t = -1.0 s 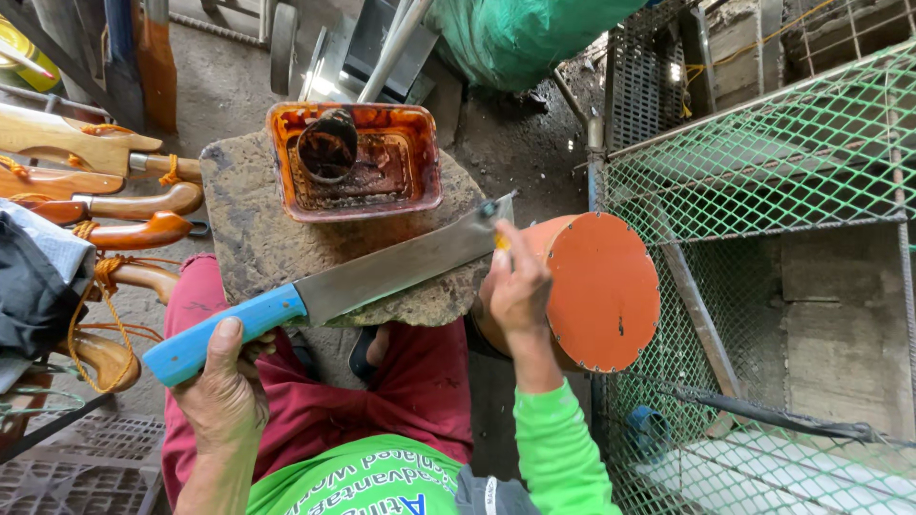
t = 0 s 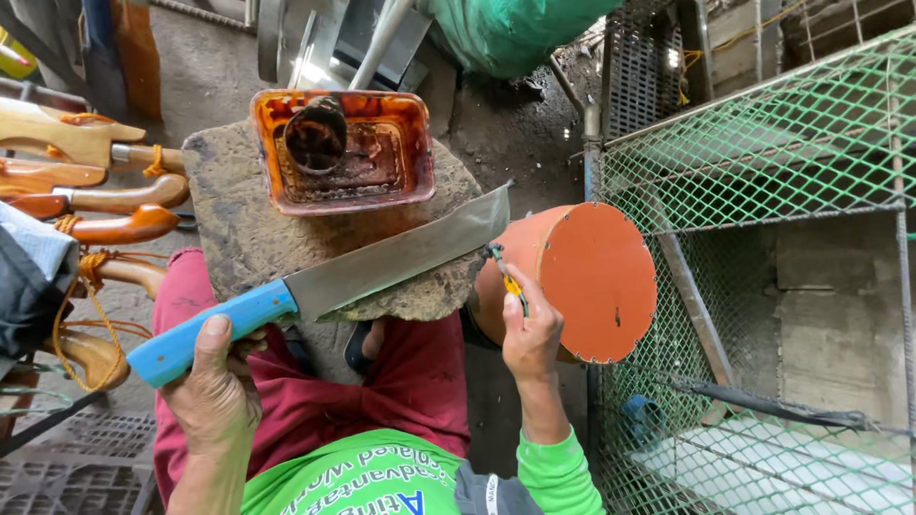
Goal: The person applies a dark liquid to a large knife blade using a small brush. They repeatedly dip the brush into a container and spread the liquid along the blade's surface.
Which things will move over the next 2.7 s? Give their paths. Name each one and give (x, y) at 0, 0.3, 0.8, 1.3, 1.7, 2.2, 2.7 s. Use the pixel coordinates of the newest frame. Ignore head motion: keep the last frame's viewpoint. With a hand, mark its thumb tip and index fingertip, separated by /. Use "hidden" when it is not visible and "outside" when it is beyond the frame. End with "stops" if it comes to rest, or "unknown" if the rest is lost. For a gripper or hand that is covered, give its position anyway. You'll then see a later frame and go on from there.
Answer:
small brush with yellow handle: (510, 282) (517, 259) (517, 241) (482, 285) (440, 308) (367, 321) (340, 326)
right hand: (516, 295)/(515, 267) (522, 261)/(521, 235) (515, 263)/(514, 233) (485, 299)/(483, 265) (446, 323)/(444, 290) (390, 358)/(377, 323) (368, 363)/(346, 333)

